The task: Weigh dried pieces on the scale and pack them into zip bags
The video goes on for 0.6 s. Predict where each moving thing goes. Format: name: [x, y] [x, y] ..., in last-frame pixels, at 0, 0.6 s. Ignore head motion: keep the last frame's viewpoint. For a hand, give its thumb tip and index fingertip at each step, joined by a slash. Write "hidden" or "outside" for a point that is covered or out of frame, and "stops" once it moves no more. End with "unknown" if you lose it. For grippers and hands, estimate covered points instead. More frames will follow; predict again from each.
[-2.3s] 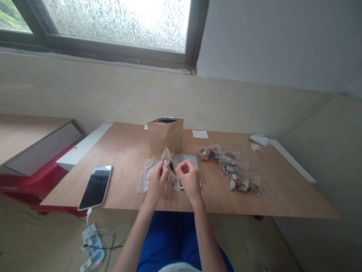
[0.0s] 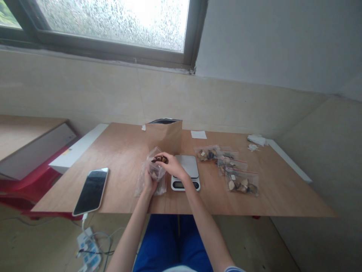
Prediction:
handful of dried pieces: [160, 159] [161, 111]
right hand: [156, 162]/[155, 158] [159, 111]/[157, 107]

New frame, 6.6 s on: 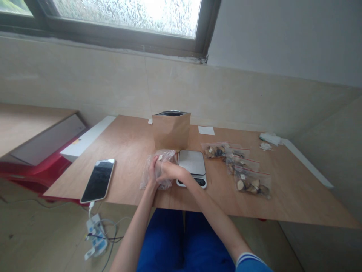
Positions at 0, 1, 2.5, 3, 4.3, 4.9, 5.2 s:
clear zip bag for dried pieces: [162, 167] [162, 163] [165, 167] [180, 176] [155, 170] stops
clear zip bag for dried pieces: [215, 150] [215, 150] [215, 150] [215, 150] [227, 152] [187, 179] [182, 175]
left hand: [156, 158]/[158, 156] [154, 157]/[157, 154] [156, 157]/[162, 158] [174, 161]/[177, 162] [165, 171]/[162, 162] [187, 173]/[185, 180] [181, 168]/[183, 174]
right hand: [158, 182]/[157, 172] [168, 117]/[163, 118] [169, 131]/[164, 131] [194, 157]/[190, 157] [229, 159]/[227, 157] [195, 172]/[196, 172] [181, 177]/[182, 176]

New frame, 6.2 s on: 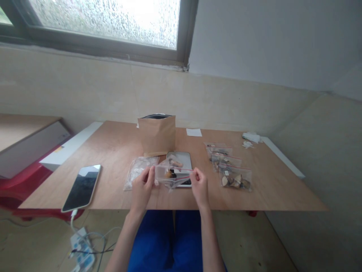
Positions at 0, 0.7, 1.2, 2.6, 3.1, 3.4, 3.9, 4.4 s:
clear zip bag for dried pieces: [172, 174] [169, 178] [168, 173] [151, 164] [152, 164] [151, 164] [151, 164] [154, 170]
handful of dried pieces: hidden hidden hidden [164, 121] [158, 114] hidden hidden hidden
left hand: [157, 169]/[156, 181] [158, 172]/[168, 168] unknown
right hand: [189, 172]/[193, 180] [184, 171]/[185, 174] [160, 172]/[158, 161] [163, 116]/[161, 113] [156, 113]/[151, 112] [157, 116]/[153, 113] [156, 122]/[149, 116] [154, 163]/[150, 165]

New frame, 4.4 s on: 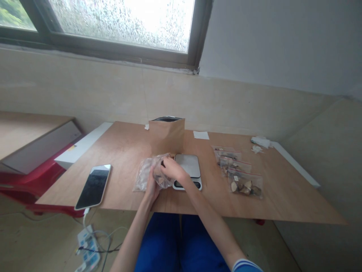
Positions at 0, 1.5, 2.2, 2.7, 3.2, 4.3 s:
handful of dried pieces: [163, 165] [165, 171] [170, 128] [166, 115] [163, 118] hidden
left hand: [153, 166]/[160, 163] [154, 167]/[161, 165] [153, 167]/[152, 160] [152, 166]/[155, 160] stops
right hand: [162, 165]/[159, 167] [159, 174]/[158, 173] [167, 130]/[165, 122] [165, 118]/[161, 110] [164, 119]/[160, 117] [158, 180]/[155, 181]

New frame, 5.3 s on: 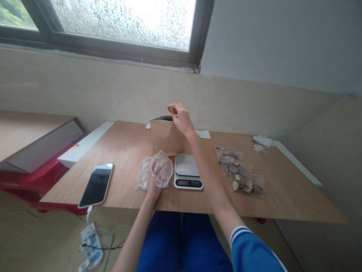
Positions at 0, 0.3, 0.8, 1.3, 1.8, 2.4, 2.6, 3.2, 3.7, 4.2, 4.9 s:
clear zip bag for dried pieces: [161, 169] [161, 171] [163, 174] [177, 178] [170, 174] [157, 172] stops
clear zip bag for dried pieces: [248, 185] [248, 185] [248, 185] [248, 185] [248, 185] [242, 183] [242, 182] [238, 177] [176, 179] [177, 183] [182, 182]
left hand: [154, 166]/[157, 159] [153, 165]/[157, 159] [156, 165]/[163, 162] [167, 167]/[167, 165] [157, 163]/[156, 161] [160, 168]/[160, 159] [167, 176]/[168, 166] [171, 171]/[172, 164] [178, 177]/[179, 184] [177, 175]/[176, 186] [181, 178]/[178, 189]
right hand: [174, 114]/[166, 109] [173, 118]/[167, 118] [163, 153]/[165, 148] [189, 158]/[188, 153] [181, 186]/[178, 182] [246, 173]/[243, 170] [247, 174]/[244, 173] [229, 168]/[229, 171] [175, 182]/[176, 185] [174, 183]/[180, 189] [181, 177]/[185, 187]

